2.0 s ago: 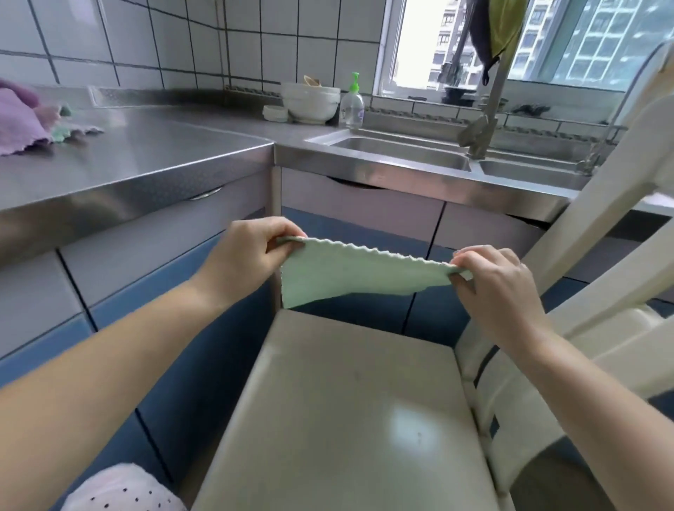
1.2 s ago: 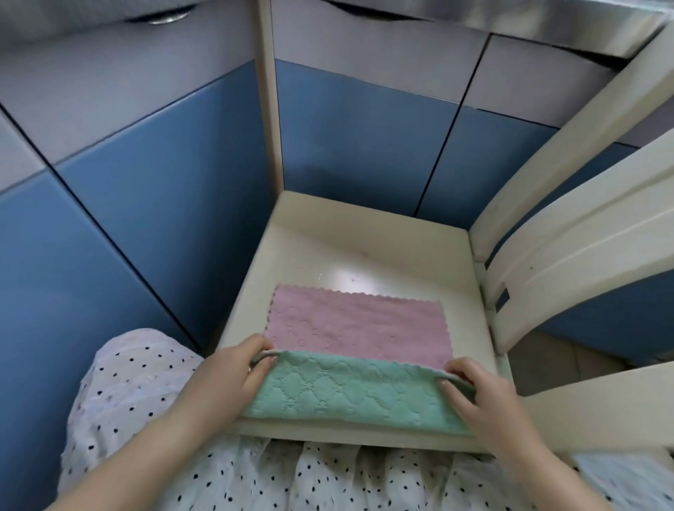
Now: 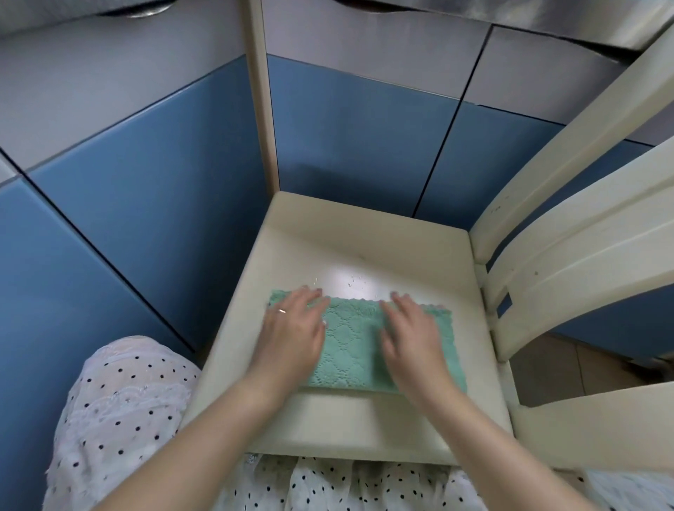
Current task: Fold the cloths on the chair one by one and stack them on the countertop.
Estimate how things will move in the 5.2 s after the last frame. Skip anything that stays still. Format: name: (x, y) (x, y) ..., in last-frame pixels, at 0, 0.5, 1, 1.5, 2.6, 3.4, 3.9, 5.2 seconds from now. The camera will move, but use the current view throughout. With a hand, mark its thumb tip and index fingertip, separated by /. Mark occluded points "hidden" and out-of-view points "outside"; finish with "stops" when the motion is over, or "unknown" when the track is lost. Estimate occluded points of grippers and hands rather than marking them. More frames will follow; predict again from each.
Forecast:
green and pink cloth: (356, 343) (357, 345) (350, 340) (346, 371) (351, 344) (357, 345) (358, 337) (326, 328)
left hand: (320, 319)/(326, 300) (331, 341)/(312, 299) (362, 415)/(364, 390) (282, 369)/(300, 348) (309, 333)/(298, 360) (322, 330)/(308, 338) (356, 337)/(356, 301) (281, 329)/(285, 301)
right hand: (383, 326)/(382, 302) (379, 342)/(393, 304) (372, 330)/(349, 310) (401, 387)/(380, 356) (393, 347)/(405, 369) (400, 341)/(404, 353) (362, 341)/(365, 306) (365, 313)/(357, 302)

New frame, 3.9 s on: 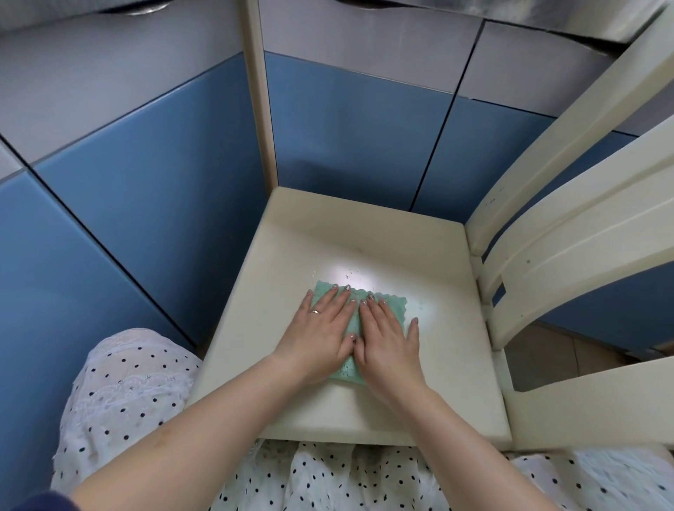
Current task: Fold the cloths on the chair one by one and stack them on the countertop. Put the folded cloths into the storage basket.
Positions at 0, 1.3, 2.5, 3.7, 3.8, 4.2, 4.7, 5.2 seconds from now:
green and pink cloth: (356, 327) (323, 315) hidden outside outside outside hidden hidden
left hand: (354, 327)/(353, 292) (280, 317)/(284, 290) unknown
right hand: (360, 329)/(363, 297) (361, 300)/(353, 289) unknown

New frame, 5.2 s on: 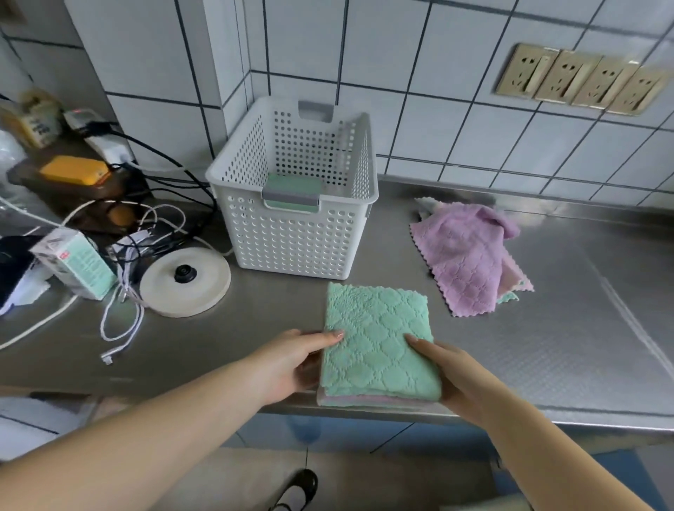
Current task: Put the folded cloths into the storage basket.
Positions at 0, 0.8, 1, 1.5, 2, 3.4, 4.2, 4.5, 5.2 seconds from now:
green and pink cloth: (377, 340) (333, 76) (321, 100) (304, 151) (307, 171) (300, 180) (289, 182) stops
stack of folded cloths: (378, 367) (331, 107) (317, 122) (300, 165) (302, 186) (300, 197) (288, 192) stops
left hand: (345, 340)/(349, 343) (291, 52)/(288, 77) (286, 80)/(285, 94) (275, 123)/(266, 138) (281, 152)/(278, 168) (288, 169)/(284, 156) (351, 118)/(352, 109) (420, 141)/(426, 134) (433, 263)/(435, 260)
right hand: (405, 343)/(396, 348) (362, 48)/(361, 95) (341, 86)/(341, 110) (318, 140)/(322, 160) (315, 166)/(320, 183) (296, 171)/(302, 162) (353, 118)/(354, 105) (442, 169)/(444, 160) (446, 309)/(448, 304)

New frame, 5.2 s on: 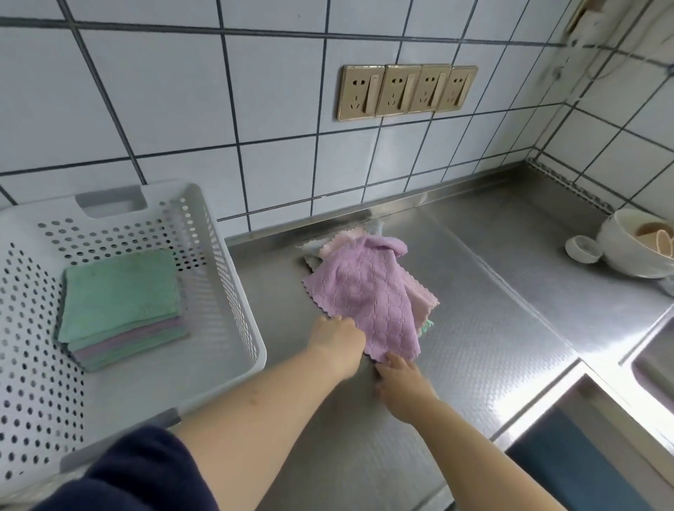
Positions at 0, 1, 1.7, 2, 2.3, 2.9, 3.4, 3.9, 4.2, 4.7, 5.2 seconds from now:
purple and grey cloth: (366, 295) (405, 268) (345, 216) (344, 217) (342, 233) (408, 341) (426, 422) (393, 385) (387, 385) (393, 392) (396, 392)
left hand: (352, 346)/(351, 334) (344, 252)/(345, 248) (335, 187)/(340, 187) (315, 198)/(316, 189) (313, 216)/(325, 210) (424, 466)/(436, 457) outside (375, 440)/(336, 413) (364, 433)/(318, 408) (433, 426)/(412, 396) (423, 442)/(385, 407)
right hand: (381, 381)/(378, 366) (458, 218)/(439, 214) (448, 127)/(436, 124) (443, 140)/(437, 140) (438, 153)/(436, 156) (502, 332)/(503, 340) (519, 396)/(519, 401) (468, 347)/(467, 346) (455, 347)/(454, 340) (430, 404)/(406, 384) (471, 423)/(440, 365)

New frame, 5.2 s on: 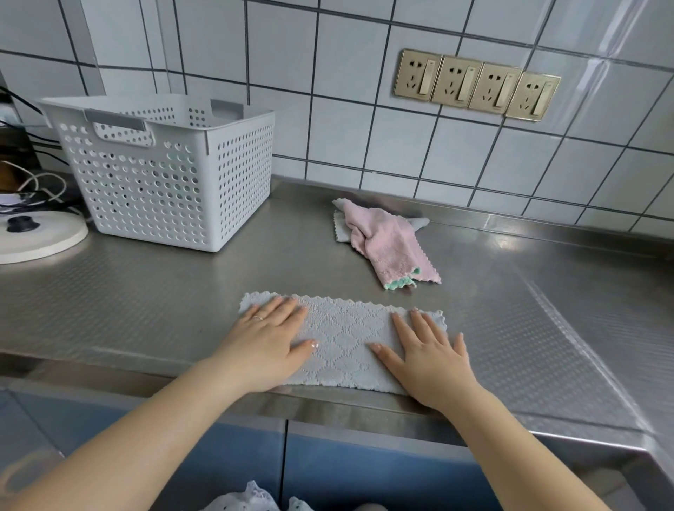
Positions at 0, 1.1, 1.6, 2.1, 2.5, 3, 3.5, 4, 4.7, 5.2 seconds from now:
purple and grey cloth: (345, 342) (335, 372) (324, 377) (331, 305) (322, 309) (323, 311) (320, 312) (319, 310) (135, 280) (129, 290)
left hand: (315, 336)/(306, 298) (268, 353)/(275, 361) (242, 401)/(297, 353) (286, 311)/(291, 294) (288, 305)/(271, 258) (295, 289)/(300, 265) (306, 308)/(298, 277) (288, 307)/(283, 281) (87, 268)/(88, 242) (79, 280)/(85, 254)
right hand: (377, 341)/(393, 308) (363, 335)/(336, 324) (395, 433)/(352, 369) (368, 298)/(372, 312) (352, 288)/(359, 301) (349, 278)/(354, 257) (324, 303)/(338, 281) (351, 318)/(347, 304) (162, 301)/(161, 291) (151, 296)/(154, 280)

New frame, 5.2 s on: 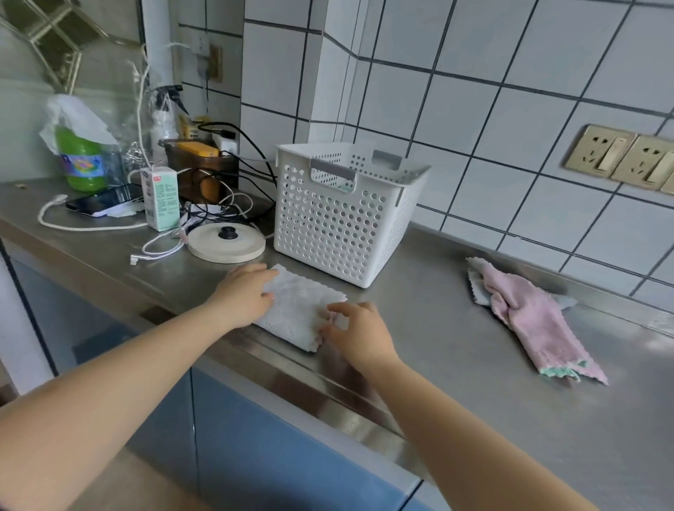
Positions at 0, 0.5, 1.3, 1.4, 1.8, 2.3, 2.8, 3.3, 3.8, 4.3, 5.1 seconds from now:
green and pink cloth: (537, 319) (537, 319) (545, 313) (547, 314) (557, 300) (551, 273) (549, 235) (537, 407) (539, 450) (522, 422) (519, 420)
left hand: (271, 291)/(275, 269) (419, 310)/(426, 308) (551, 353)/(543, 343) (539, 343)/(537, 349) (542, 274)/(551, 274) (518, 194)/(512, 194) (507, 137)/(515, 132) (459, 374)/(458, 370) (452, 373)/(440, 375) (447, 345)/(425, 344) (510, 398)/(517, 370)
right hand: (327, 321)/(327, 306) (529, 349)/(525, 336) (567, 341)/(565, 340) (558, 354)/(559, 346) (610, 289)/(598, 287) (640, 244)/(642, 252) outside outside/(660, 468) (668, 472)/(667, 493) (627, 425)/(657, 450) (520, 403)/(519, 375)

